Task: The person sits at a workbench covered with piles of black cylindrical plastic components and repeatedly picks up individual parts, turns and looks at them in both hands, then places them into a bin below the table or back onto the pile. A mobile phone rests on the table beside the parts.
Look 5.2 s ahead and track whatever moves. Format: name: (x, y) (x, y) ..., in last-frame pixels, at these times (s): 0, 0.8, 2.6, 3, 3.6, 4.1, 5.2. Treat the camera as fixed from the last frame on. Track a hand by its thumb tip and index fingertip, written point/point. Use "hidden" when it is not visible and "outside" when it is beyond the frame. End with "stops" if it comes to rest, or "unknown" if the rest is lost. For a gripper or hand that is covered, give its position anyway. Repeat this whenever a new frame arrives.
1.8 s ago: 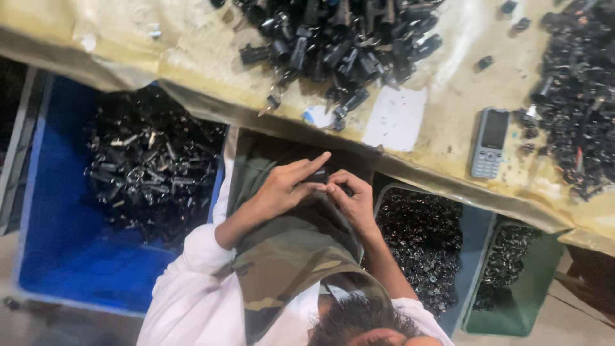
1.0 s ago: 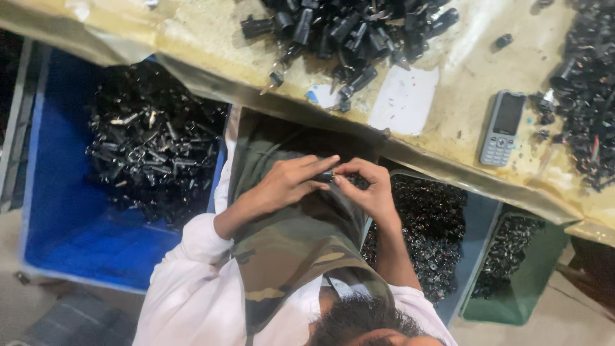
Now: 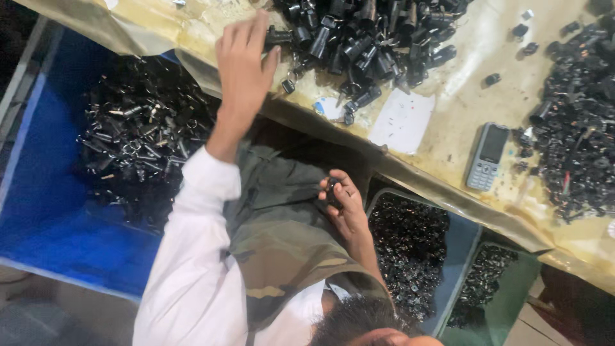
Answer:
black lock cylinder with keys: (278, 37) (318, 177) hidden hidden hidden hidden hidden
black lock cylinder with keys: hidden hidden outside outside (361, 168) (326, 180) hidden
handful of small black switch inserts: (332, 191) (347, 188) (554, 166) (328, 184) (344, 193) (357, 189) (332, 190)
left hand: (276, 49)/(263, 11) (318, 191)/(334, 159) (302, 74)/(300, 51) outside (350, 175)/(370, 153) (323, 191)/(338, 159) (237, 94)/(239, 79)
right hand: (339, 184)/(333, 173) (329, 182)/(333, 177) (545, 136)/(550, 146) (329, 184)/(321, 164) (364, 173)/(349, 178) (342, 182)/(346, 179) (342, 176)/(328, 168)

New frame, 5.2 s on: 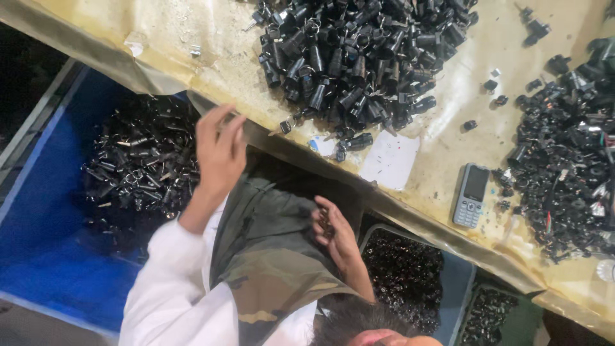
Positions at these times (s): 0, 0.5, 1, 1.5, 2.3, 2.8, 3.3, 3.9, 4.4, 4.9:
black lock cylinder with keys: hidden (255, 69) (302, 233) (315, 207) (304, 227) hidden hidden hidden hidden hidden
black lock cylinder with keys: (358, 141) (358, 141) (358, 141) (358, 141) (358, 141) (358, 141) (361, 151) (306, 217) (276, 193) hidden
handful of small black switch inserts: (326, 224) (352, 240) (333, 248) (342, 215) (327, 234) (311, 235) (333, 235) (328, 227) (324, 217) (330, 222)
left hand: (239, 131)/(242, 117) (264, 88)/(271, 69) (296, 245)/(316, 228) (313, 218)/(324, 186) (301, 239)/(314, 212) (259, 178)/(262, 168) (355, 163)/(360, 147) (306, 230)/(321, 201) (283, 199)/(283, 181) (317, 125)/(314, 109)
right hand: (335, 211)/(322, 203) (365, 236)/(353, 229) (330, 242)/(334, 239) (323, 213)/(336, 208) (309, 232)/(310, 232) (317, 236)/(316, 230) (336, 235)/(332, 224) (311, 228)/(309, 219) (333, 209)/(323, 202) (322, 228)/(315, 218)

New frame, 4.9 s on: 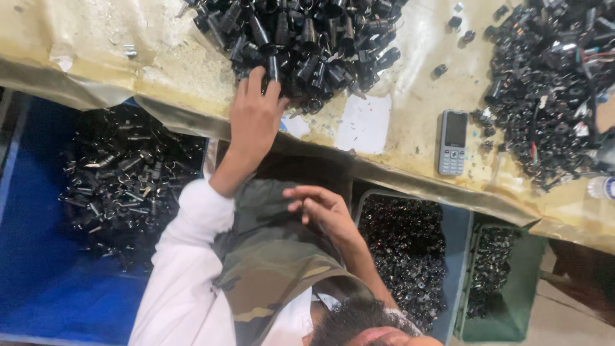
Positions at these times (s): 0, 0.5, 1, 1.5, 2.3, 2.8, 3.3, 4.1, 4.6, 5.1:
black lock cylinder with keys: (266, 88) (251, 91) (295, 190) (301, 196) hidden hidden hidden hidden hidden hidden
black lock cylinder with keys: hidden hidden hidden hidden hidden hidden hidden (411, 45) (320, 148) (309, 164)
left hand: (283, 104)/(275, 88) (253, 107)/(244, 73) (300, 203)/(306, 171) (299, 206)/(303, 172) (162, 148)/(146, 139) (426, 69)/(431, 30) (387, 82)/(392, 54) (431, 60)/(420, 22) (330, 164)/(328, 136) (315, 180)/(312, 150)
right hand: (313, 207)/(304, 198) (330, 206)/(329, 194) (317, 203)/(321, 202) (317, 196)/(319, 191) (357, 202)/(375, 189) (343, 210)/(342, 210) (355, 193)/(340, 195) (370, 189)/(358, 189) (369, 197)/(355, 192) (402, 195)/(395, 190)

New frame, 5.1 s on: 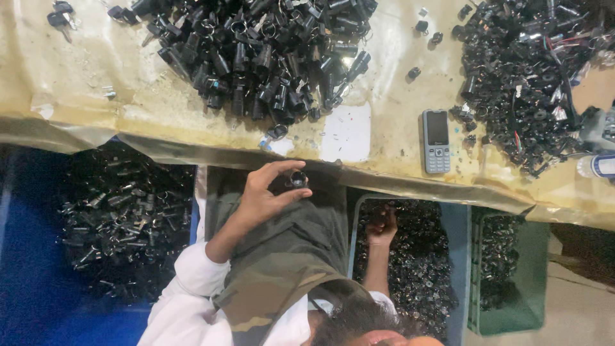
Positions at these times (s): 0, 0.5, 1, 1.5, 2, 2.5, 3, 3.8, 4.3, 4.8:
black lock cylinder with keys: (297, 179) (311, 195) (293, 209) (291, 221) (183, 165) hidden hidden hidden hidden hidden
black lock cylinder with keys: hidden hidden hidden hidden hidden (202, 99) (246, 135) (287, 212) hidden hidden
handful of small black switch inserts: (379, 220) (358, 224) (319, 206) (317, 219) (334, 223) (312, 219) (323, 223) (311, 213) (321, 219) (305, 223)
left hand: (305, 194)/(299, 165) (310, 208)/(320, 179) (294, 222)/(295, 184) (293, 232)/(294, 201) (201, 144)/(185, 134) (217, 110)/(201, 92) (252, 150)/(256, 124) (290, 224)/(290, 192) (184, 194)/(167, 190) (216, 113)/(195, 103)
right hand: (396, 197)/(389, 193) (374, 211)/(358, 208) (301, 206)/(306, 202) (299, 219)/(298, 216) (335, 202)/(327, 206) (314, 208)/(308, 200) (331, 213)/(318, 209) (302, 207)/(299, 202) (316, 210)/(310, 197) (300, 203)/(287, 199)

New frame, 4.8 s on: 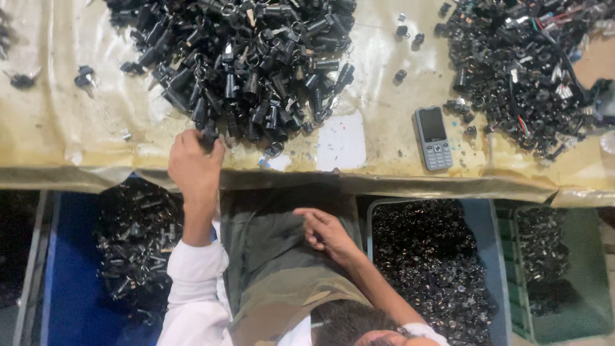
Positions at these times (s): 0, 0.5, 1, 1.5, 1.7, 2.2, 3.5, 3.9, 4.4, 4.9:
black lock cylinder with keys: (208, 137) (276, 204) (290, 222) (288, 236) (208, 231) hidden hidden hidden hidden hidden
black lock cylinder with keys: hidden (203, 115) (203, 115) (203, 115) (203, 115) (206, 112) (289, 228) (234, 222) hidden hidden
black lock cylinder with keys: hidden hidden hidden hidden hidden hidden hidden (237, 130) (233, 127) (222, 138)
handful of small black switch inserts: (316, 235) (320, 234) (317, 221) (314, 232) (327, 221) (306, 230) (315, 226) (320, 222) (284, 226) (329, 229)
left hand: (220, 141)/(200, 134) (290, 219)/(279, 190) (298, 236)/(295, 204) (295, 245)/(292, 222) (224, 218)/(211, 214) (218, 113)/(198, 102) (297, 242)/(293, 208) (246, 219)/(237, 209) (241, 133)/(223, 117) (241, 145)/(221, 127)
right hand: (309, 215)/(297, 213) (315, 231)/(307, 227) (301, 224)/(301, 219) (298, 232)/(296, 230) (331, 209)/(319, 201) (308, 220)/(294, 217) (303, 230)/(302, 224) (314, 216)/(307, 208) (288, 226)/(275, 218) (318, 232)/(326, 226)

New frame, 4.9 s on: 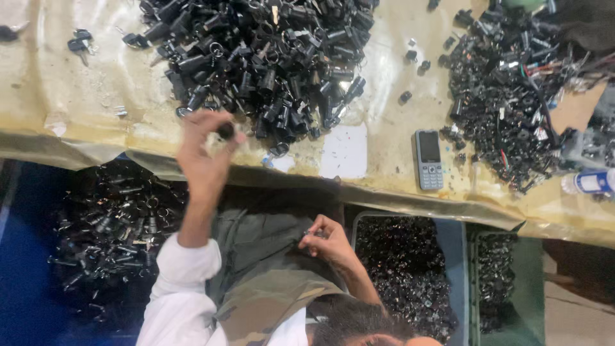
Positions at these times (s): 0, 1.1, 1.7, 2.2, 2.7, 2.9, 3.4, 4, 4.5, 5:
black lock cylinder with keys: (224, 130) (291, 237) hidden hidden hidden hidden hidden hidden hidden hidden
black lock cylinder with keys: (197, 99) (197, 99) (197, 99) (169, 105) (297, 226) (284, 231) (282, 216) (279, 238) (209, 231) (193, 234)
handful of small black switch inserts: (316, 235) (313, 235) (317, 233) (321, 232) (309, 230) (310, 223) (295, 209) hidden hidden hidden
left hand: (245, 140)/(229, 118) (292, 245)/(293, 215) (193, 138)/(184, 128) (185, 109)/(164, 99) (289, 228)/(302, 217) (284, 245)/(296, 224) (282, 232)/(283, 199) (284, 250)/(285, 217) (207, 227)/(213, 221) (186, 222)/(200, 218)
right hand: (305, 237)/(313, 232) (298, 234)/(295, 232) (301, 213)/(290, 227) (332, 230)/(315, 225) (315, 229)/(306, 226) (315, 217)/(304, 212) (291, 216)/(297, 205) (288, 239)/(286, 237) (314, 213)/(313, 205) (339, 246)/(337, 249)

